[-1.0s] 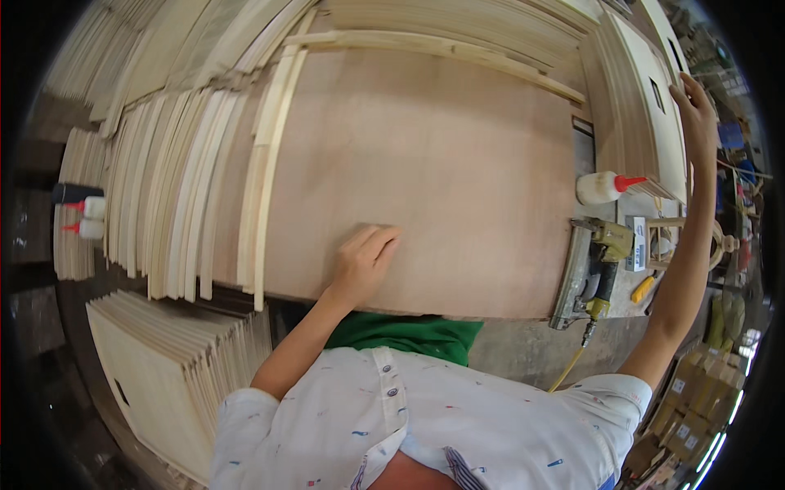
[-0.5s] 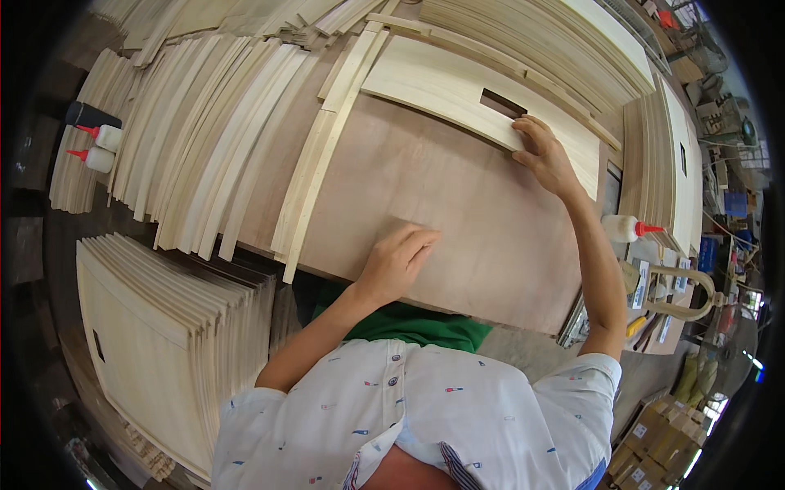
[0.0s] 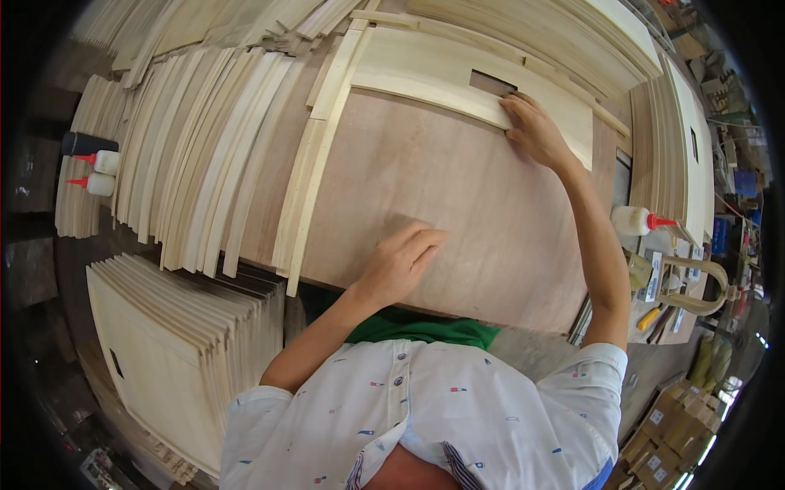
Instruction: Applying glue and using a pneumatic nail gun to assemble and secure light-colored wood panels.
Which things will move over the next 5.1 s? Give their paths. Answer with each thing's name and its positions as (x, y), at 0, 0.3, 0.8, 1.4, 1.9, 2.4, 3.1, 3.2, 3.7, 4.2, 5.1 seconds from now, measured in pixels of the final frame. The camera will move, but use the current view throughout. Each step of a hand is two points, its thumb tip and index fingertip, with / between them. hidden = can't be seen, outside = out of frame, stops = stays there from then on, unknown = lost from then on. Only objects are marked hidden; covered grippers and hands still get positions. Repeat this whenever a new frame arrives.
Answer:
plain light wood panel: (607, 21) (607, 21) (607, 21) outside (672, 74) (472, 200) (462, 240) (452, 262) (434, 276) (455, 276) (334, 285)
left hand: (432, 246)/(439, 233) (408, 140)/(410, 115) (417, 98)/(412, 80) outside outside (344, 188)/(328, 163) (333, 202)/(314, 177) (329, 243)/(310, 216) (332, 268)/(320, 244) (365, 272)/(361, 240) (383, 287)/(387, 246)
right hand: (509, 131)/(504, 100) (539, 145)/(559, 117) (575, 156)/(595, 146) (648, 59)/(648, 62) (675, 98)/(669, 92) (587, 241)/(588, 230) (579, 252)/(587, 243) (574, 280)/(582, 270) (561, 301)/(569, 292) (548, 302)/(561, 293) (633, 223)/(642, 218)

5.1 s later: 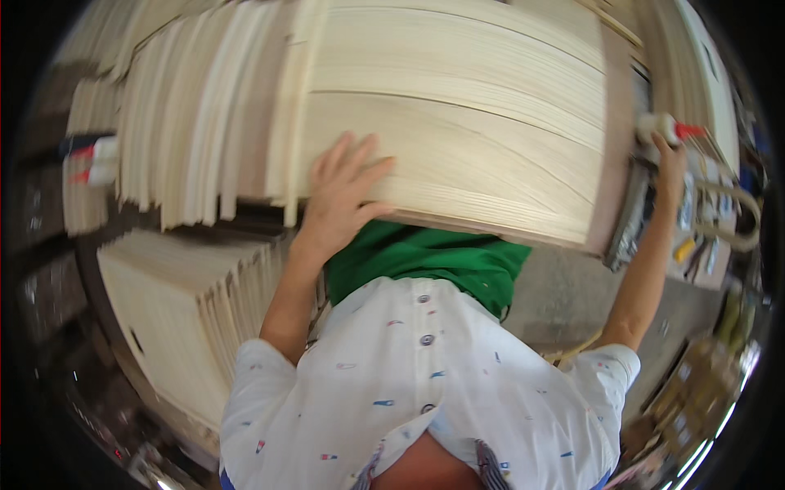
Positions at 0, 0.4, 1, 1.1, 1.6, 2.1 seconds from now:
white glue bottle with red nozzle: (659, 129) (652, 119) (469, 150) (431, 149) (412, 99) (393, 78)
left hand: (386, 208)/(384, 162) (388, 210)/(385, 162) (478, 183)/(460, 121) (454, 168)/(440, 127) (421, 140)/(390, 96) (385, 207)/(387, 182)
right hand: (652, 131)/(661, 128) (649, 113)/(664, 115) (484, 178)/(473, 103) (452, 179)/(434, 104) (448, 102)/(423, 77) (387, 89)/(387, 52)

